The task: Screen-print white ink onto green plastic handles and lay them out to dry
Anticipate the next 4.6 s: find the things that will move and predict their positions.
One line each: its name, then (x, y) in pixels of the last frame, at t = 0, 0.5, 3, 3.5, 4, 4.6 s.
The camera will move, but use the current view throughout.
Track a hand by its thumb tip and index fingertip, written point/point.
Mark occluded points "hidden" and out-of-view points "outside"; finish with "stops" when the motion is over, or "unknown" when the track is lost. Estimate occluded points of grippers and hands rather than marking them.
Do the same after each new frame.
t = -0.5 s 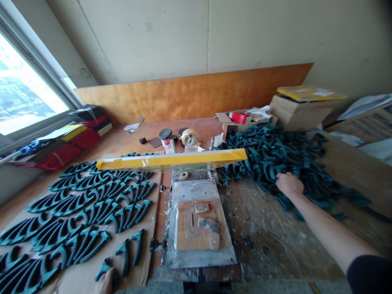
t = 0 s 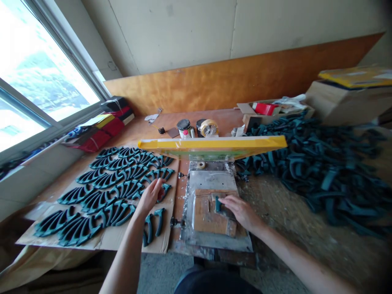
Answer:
screen-printing frame with green mesh: (213, 149) (205, 209) (211, 147) (211, 147) (208, 201) (209, 209)
small ink squeegee: (215, 168) (215, 168) (215, 168) (215, 168) (215, 168) (214, 207)
green plastic handle: (222, 207) hidden hidden (134, 233) stops
left hand: (160, 180)/(165, 183) (168, 193)/(175, 192) unknown
right hand: (229, 204)/(220, 201) (241, 188)/(238, 187) (291, 171)/(289, 169) (236, 199)/(229, 195) unknown

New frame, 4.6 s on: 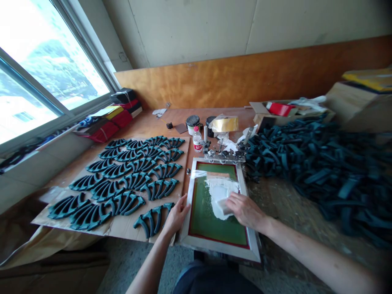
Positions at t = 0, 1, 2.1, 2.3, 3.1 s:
screen-printing frame with green mesh: (218, 207) (238, 163) (236, 144) stops
small ink squeegee: (225, 206) (228, 147) hidden hidden hidden
green plastic handle: hidden (230, 203) (133, 229) (134, 230) (132, 222)
left hand: (189, 204)/(188, 196) (173, 154)/(184, 157) (138, 226)/(139, 237) (138, 226)/(139, 237) (127, 228)/(129, 237)
right hand: (232, 204)/(229, 208) (246, 180)/(250, 183) (176, 255)/(170, 239) (167, 243)/(166, 227) (166, 206)/(170, 199)

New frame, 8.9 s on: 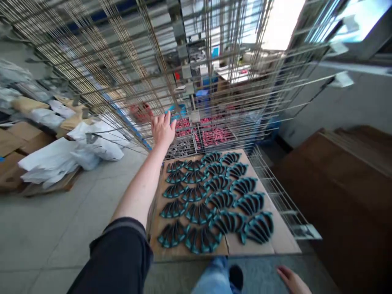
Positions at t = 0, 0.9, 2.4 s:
wire drying rack shelf: (199, 102) (197, 179) (220, 206)
left hand: (176, 120)/(168, 112) (185, 206)/(188, 200) (198, 242)/(201, 241)
right hand: (272, 267)/(274, 272) (207, 241)/(208, 239) (269, 228)/(273, 234)

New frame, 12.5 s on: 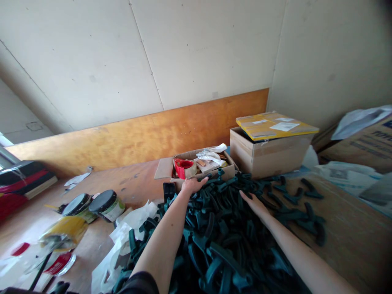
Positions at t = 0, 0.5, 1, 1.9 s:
heap of green plastic handles: (217, 237) (216, 241) (215, 253) outside
left hand: (209, 178)/(199, 184) (212, 186)/(204, 187) (214, 194)/(210, 194) outside/(205, 277)

